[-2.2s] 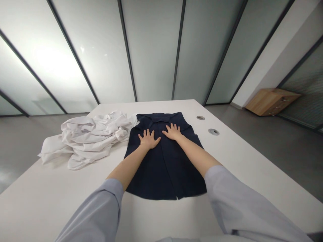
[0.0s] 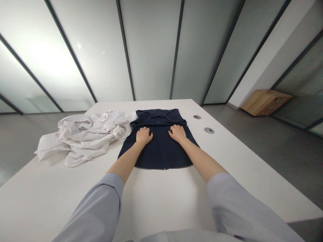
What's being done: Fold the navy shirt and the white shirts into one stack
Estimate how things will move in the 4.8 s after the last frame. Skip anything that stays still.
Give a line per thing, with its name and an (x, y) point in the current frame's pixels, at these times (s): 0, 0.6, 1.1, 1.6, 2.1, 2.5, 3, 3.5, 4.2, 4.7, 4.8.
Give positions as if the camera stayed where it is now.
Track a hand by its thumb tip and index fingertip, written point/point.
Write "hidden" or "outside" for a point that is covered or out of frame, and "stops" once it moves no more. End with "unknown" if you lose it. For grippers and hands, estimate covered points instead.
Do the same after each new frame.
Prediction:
navy shirt: (161, 138) (161, 138) (161, 138) (161, 137) (161, 136) (162, 134) (160, 132) (160, 131) (161, 128) stops
left hand: (152, 133)/(149, 132) (151, 142)/(149, 138) (151, 142)/(149, 139) (147, 143)/(150, 138) (152, 141)/(149, 142) (159, 153)/(154, 138) (158, 148)/(156, 142) (150, 141)/(153, 140) (145, 142)/(148, 134) (140, 140)/(144, 134) (141, 141)/(144, 137)
right hand: (169, 131)/(170, 130) (172, 139)/(172, 137) (172, 140)/(172, 138) (173, 142)/(171, 139) (169, 142)/(169, 139) (166, 145)/(167, 136) (165, 146)/(166, 142) (165, 144)/(163, 143) (176, 139)/(172, 134) (182, 138)/(177, 133) (181, 138)/(177, 135)

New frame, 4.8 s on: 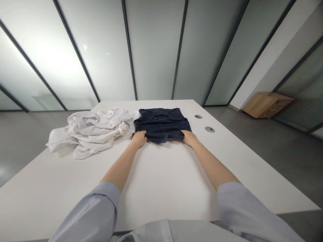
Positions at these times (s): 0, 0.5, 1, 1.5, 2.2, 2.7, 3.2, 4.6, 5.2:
navy shirt: (162, 125) (165, 130) (163, 131) (163, 142) (164, 142) (163, 138) (163, 135) (169, 138) (167, 139)
left hand: (144, 138)/(147, 134) (144, 124)/(148, 124) (147, 131)/(147, 131) (139, 127)/(140, 127) (158, 135)/(153, 129) (156, 134)/(151, 128) (163, 139)/(153, 132) (153, 139)/(152, 132) (156, 145)/(155, 136)
right hand: (183, 136)/(179, 133) (189, 125)/(184, 126) (183, 131)/(179, 129) (186, 126)/(184, 125) (170, 133)/(172, 128) (169, 134)/(172, 128) (169, 131)/(172, 126) (187, 129)/(190, 123) (172, 125)/(175, 122)

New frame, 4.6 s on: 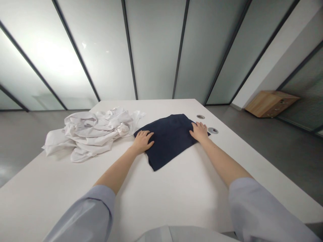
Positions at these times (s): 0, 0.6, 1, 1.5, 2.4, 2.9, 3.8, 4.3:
navy shirt: (170, 139) (168, 140) (165, 137) (166, 138) (166, 145) (167, 146) (166, 145) (164, 132)
left hand: (154, 141)/(153, 134) (156, 147)/(156, 137) (156, 143)/(153, 135) (164, 153)/(156, 145) (151, 130)/(148, 128) (151, 133)/(151, 128) (149, 138)/(149, 135) (149, 117)/(148, 117)
right hand: (188, 130)/(192, 123) (173, 125)/(176, 122) (175, 130)/(178, 125) (174, 131)/(173, 129) (181, 130)/(182, 129) (184, 133)/(180, 129) (185, 133)/(181, 132) (187, 114)/(185, 115)

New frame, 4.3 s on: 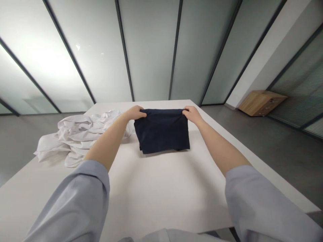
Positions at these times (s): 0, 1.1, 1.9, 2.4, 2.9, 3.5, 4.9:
navy shirt: (162, 130) (161, 127) (161, 128) (162, 128) (159, 132) (159, 132) (193, 122)
left hand: (146, 116)/(145, 116) (146, 137)/(147, 131) (144, 134)/(146, 132) (144, 131)/(144, 130) (141, 129)/(137, 127) (152, 141)/(150, 129) (142, 134)/(142, 130)
right hand: (183, 112)/(182, 114) (178, 137)/(175, 130) (177, 136)/(175, 134) (179, 131)/(177, 133) (178, 131)/(180, 133) (169, 137)/(169, 131) (191, 130)/(191, 125)

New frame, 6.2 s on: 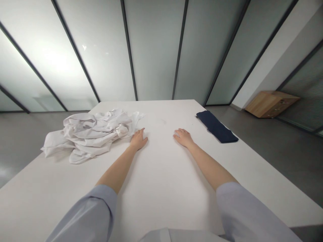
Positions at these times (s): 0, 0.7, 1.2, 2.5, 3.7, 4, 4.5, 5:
white shirt: (106, 124) (106, 124) (110, 121) (162, 135) (165, 133) (162, 131) (169, 142) (168, 143)
left hand: (146, 138)/(144, 129) (135, 119)/(131, 114) (107, 111)/(108, 113) (152, 143)/(160, 141) (149, 137)/(149, 133) (139, 130)/(138, 127) (151, 137)/(151, 137) (153, 125)/(159, 126)
right hand: (174, 136)/(174, 133) (175, 136)/(175, 134) (175, 136)/(175, 133) (179, 131)/(176, 130) (170, 141)/(172, 141) (176, 134)/(175, 137) (165, 139)/(163, 141) (165, 133)/(164, 135)

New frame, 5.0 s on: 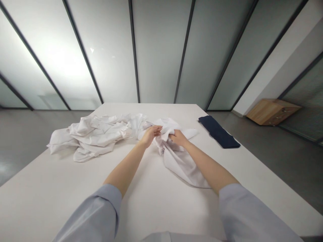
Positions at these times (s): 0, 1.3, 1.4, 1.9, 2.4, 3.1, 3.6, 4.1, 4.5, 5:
white shirt: (172, 145) (170, 144) (167, 146) (171, 148) (172, 144) (168, 143) (166, 144) (166, 144) (165, 144) (166, 156)
left hand: (157, 128)/(162, 129) (132, 129)/(135, 128) (129, 130)/(131, 126) (161, 145)/(158, 134) (166, 143)/(159, 142) (154, 143)/(152, 135) (149, 138)/(147, 133) (155, 140)/(152, 133) (153, 137)/(151, 132) (159, 154)/(155, 142)
right hand: (168, 136)/(167, 138) (205, 125)/(205, 125) (216, 125)/(215, 125) (183, 136)/(182, 135) (179, 138)/(183, 135) (187, 136)/(188, 132) (187, 149)/(185, 142) (177, 143)/(177, 138) (177, 139)/(176, 135) (177, 143)/(178, 140)

